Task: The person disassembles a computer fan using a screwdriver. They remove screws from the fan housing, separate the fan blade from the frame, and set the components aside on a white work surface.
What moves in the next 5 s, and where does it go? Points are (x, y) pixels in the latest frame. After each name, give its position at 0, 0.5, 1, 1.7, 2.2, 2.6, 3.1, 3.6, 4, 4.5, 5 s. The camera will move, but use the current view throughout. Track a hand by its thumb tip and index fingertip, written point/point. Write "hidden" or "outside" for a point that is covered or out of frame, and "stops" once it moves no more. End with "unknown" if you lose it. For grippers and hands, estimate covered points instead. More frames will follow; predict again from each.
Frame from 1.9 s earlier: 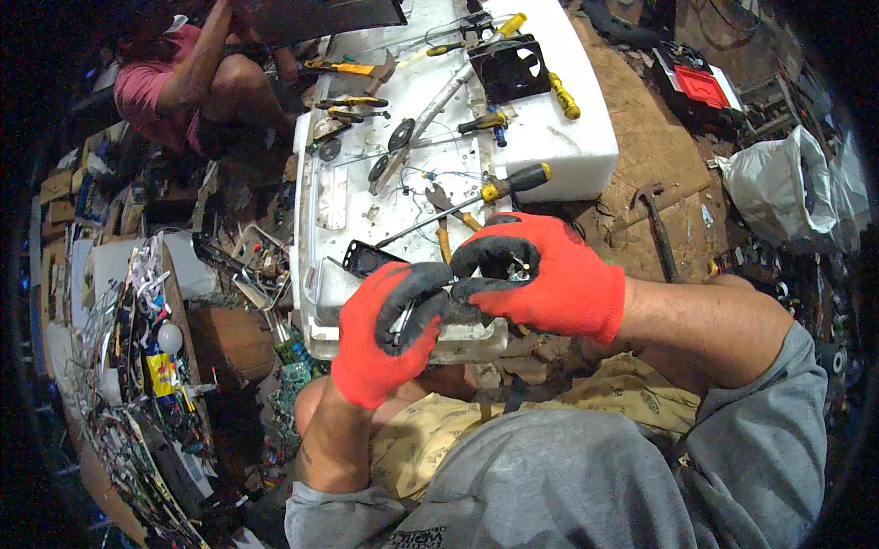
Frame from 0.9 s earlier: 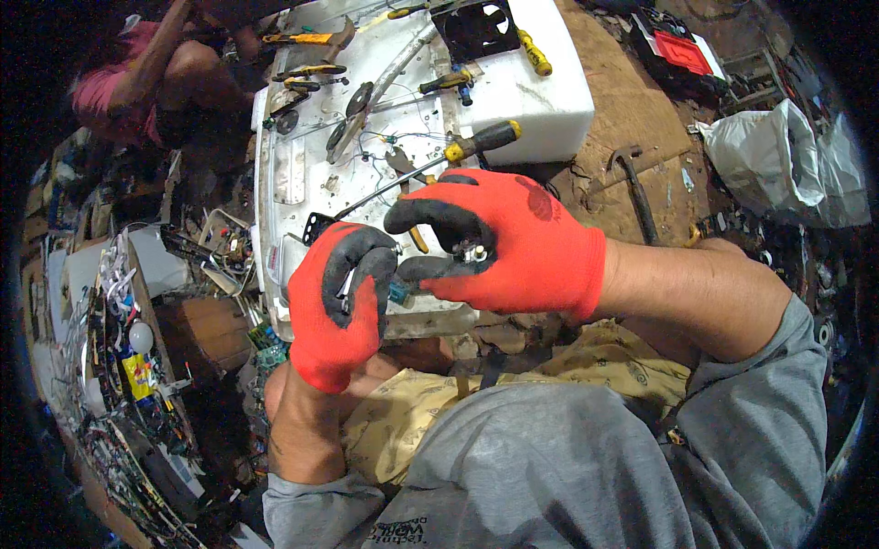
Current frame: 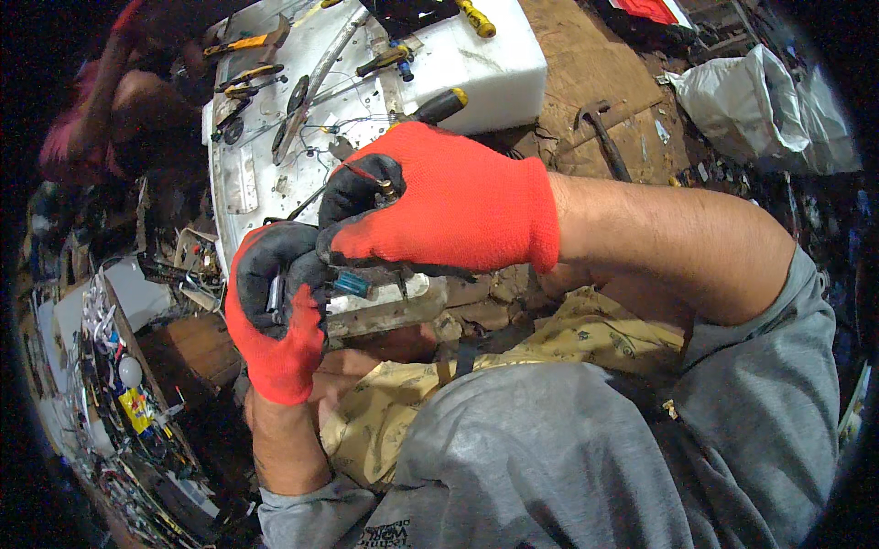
silver metal phone frame: (276, 295) (281, 291) (338, 327) (331, 306) (290, 296) (291, 294) (345, 307) (348, 325) (289, 313) (305, 300) (288, 316)
green circuit board: (386, 191) (384, 184) (368, 233) (382, 183) (406, 161) (406, 178) (405, 233) (402, 225) (417, 200) (414, 236) (419, 221)
left hand: (305, 269)/(299, 241) (313, 270)/(294, 231) (310, 277)/(303, 236) (291, 264)/(293, 236) (303, 265)/(304, 232) (312, 265)/(312, 238) (308, 265)/(309, 235) (298, 250)/(316, 234) (329, 276)/(315, 230) (324, 276)/(318, 239) (330, 279)/(314, 241)
right hand: (351, 250)/(358, 237) (350, 236)/(362, 224) (343, 265)/(343, 228) (338, 240)/(349, 226) (342, 214)/(358, 222) (358, 240)/(348, 220) (364, 255)/(337, 217) (363, 264)/(335, 222) (360, 256)/(353, 236) (368, 282)/(345, 240) (377, 265)/(351, 233)

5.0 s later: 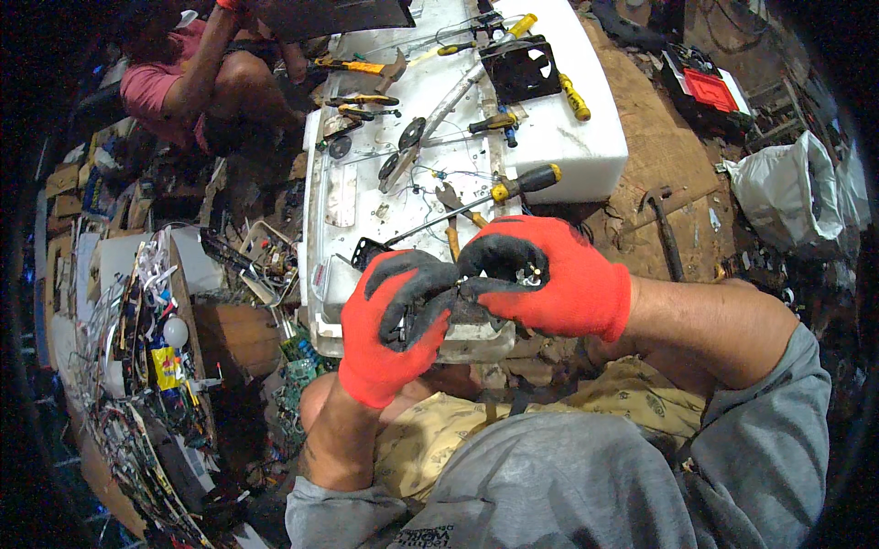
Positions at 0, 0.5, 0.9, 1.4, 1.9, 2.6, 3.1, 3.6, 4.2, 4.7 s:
silver metal phone frame: (402, 327) (439, 335) (415, 325) (434, 347) (440, 349) (407, 333) (327, 311) (268, 292) (380, 322) (415, 357)
green circuit board: (529, 276) (526, 283) (525, 287) (522, 283) (513, 279) hidden hidden (497, 310) (488, 311) (478, 247)
left hand: (443, 305)/(446, 271) (420, 288)/(416, 252) (441, 305)/(442, 273) (428, 282)/(446, 276) (428, 283)/(443, 279) (396, 264)/(404, 253) (206, 289)/(205, 286) (197, 274)/(231, 239) (279, 274)/(369, 232) (435, 287)/(447, 273)
right hand: (488, 303)/(472, 273) (485, 306)/(469, 271) (482, 308)/(475, 276) (482, 297)/(467, 261) (481, 297)/(477, 258) (496, 239)/(490, 224) (498, 263)/(495, 254) (481, 257)/(455, 253) (497, 240)/(454, 227) (508, 221)/(482, 201)

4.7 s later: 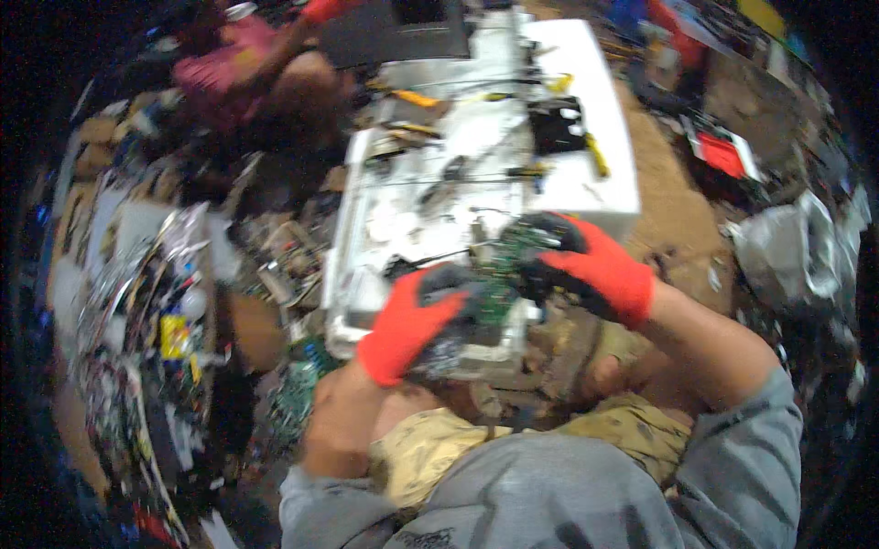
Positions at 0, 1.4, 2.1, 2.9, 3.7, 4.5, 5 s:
silver metal phone frame: (439, 355) hidden (146, 451) (371, 355) (399, 353) (417, 374) (435, 391)
green circuit board: (505, 270) (126, 418) (131, 408) hidden hidden hidden hidden
left hand: (468, 296)/(477, 288) (136, 444)/(133, 442) (108, 448)/(110, 434) (240, 315)/(309, 263) (258, 319)/(324, 264) (277, 371)/(345, 298) (286, 456)/(378, 331)
right hand: (536, 247)/(516, 231) (537, 300)/(513, 286) (529, 310)/(509, 295) (480, 395)/(448, 337) (529, 366)/(519, 342) (524, 369)/(502, 327) (530, 373)/(499, 356)

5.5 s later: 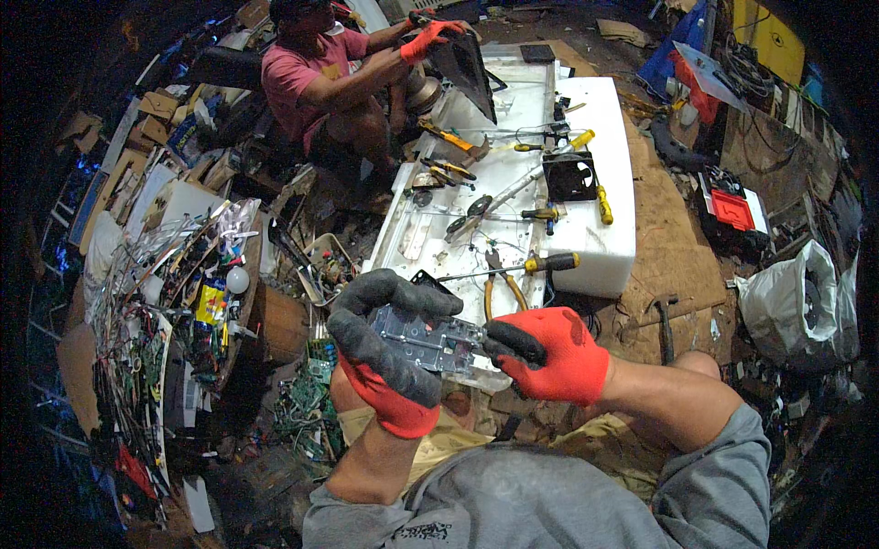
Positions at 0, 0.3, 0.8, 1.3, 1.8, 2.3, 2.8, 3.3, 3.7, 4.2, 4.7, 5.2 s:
silver metal phone frame: (426, 339) (417, 326) (421, 326) (407, 307) (342, 279) (428, 208) (444, 229) (439, 227) (437, 224) (496, 215) (573, 202) (631, 184)
left hand: (329, 333)/(392, 279) (341, 285)/(383, 265) (358, 288)/(397, 275) (365, 278)/(410, 249) (302, 254)/(329, 237) (413, 179)/(417, 182) (438, 203)/(438, 205) (431, 205)/(435, 208) (430, 201)/(434, 206) (457, 186)/(484, 184) (481, 324)/(484, 293) (464, 322)/(464, 301)
right hand: (500, 364)/(490, 344) (497, 368)/(479, 334) (497, 371)/(476, 335) (496, 343)/(480, 329) (529, 341)/(526, 321) (507, 333)/(504, 308) (524, 355)/(521, 330) (525, 359)/(522, 335) (525, 360)/(523, 337) (514, 241)/(510, 219) (625, 217)/(628, 196) (686, 223)/(705, 202)

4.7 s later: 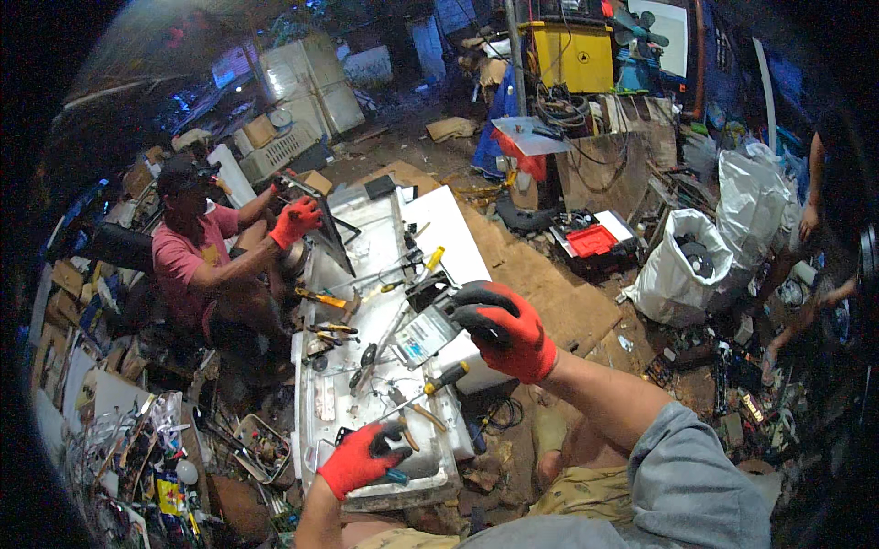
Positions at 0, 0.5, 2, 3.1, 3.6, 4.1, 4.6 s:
silver metal phone frame: (423, 336) (456, 305) hidden hidden hidden hidden hidden
black phone casing: (343, 436) (343, 436) (343, 436) (365, 451) (395, 430) (408, 433) (477, 333)
left hand: (405, 453)/(397, 427) (393, 456)/(387, 439) (321, 427)/(324, 441) (346, 446)/(338, 431) (369, 422)/(362, 410) (391, 434)/(385, 420) (401, 445)/(392, 425)
right hand: (470, 326)/(460, 313) (517, 305)/(519, 285) (630, 296)/(625, 288) (475, 405)/(463, 395) (441, 437)/(405, 395) (440, 440)/(416, 414) (483, 313)/(482, 304)

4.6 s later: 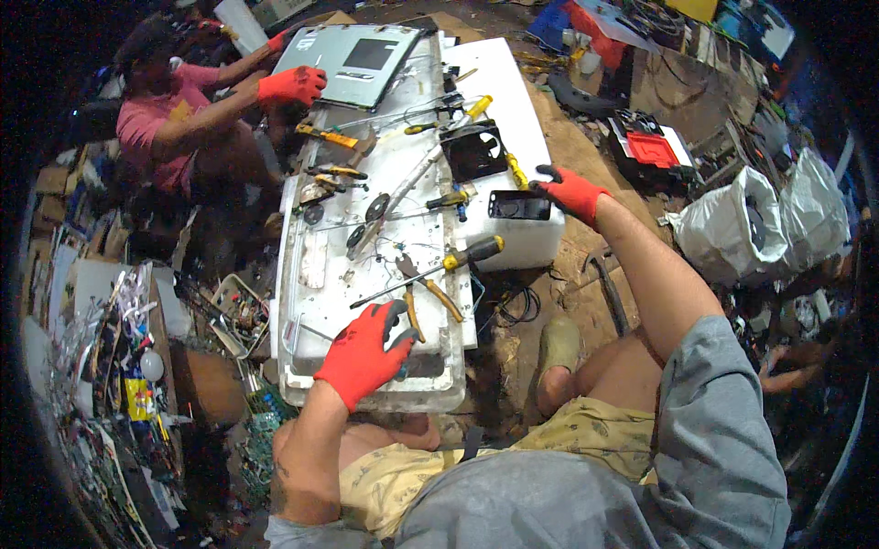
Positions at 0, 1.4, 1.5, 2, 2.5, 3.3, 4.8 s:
black computer fan: (474, 151) (381, 311) (379, 316) (395, 338) (389, 350) (384, 344) (402, 333)
left hand: (406, 338)/(397, 307) (317, 322)/(353, 291) (322, 323)/(357, 292) (339, 336)/(372, 302) (321, 330)/(363, 301) (314, 334)/(333, 306) (329, 347)/(324, 323)
right hand: (535, 184)/(533, 173) (446, 369)/(434, 307) (444, 349)/(444, 275) (445, 369)/(433, 293) (447, 382)/(430, 303) (451, 351)/(425, 333) (461, 304)/(419, 338)

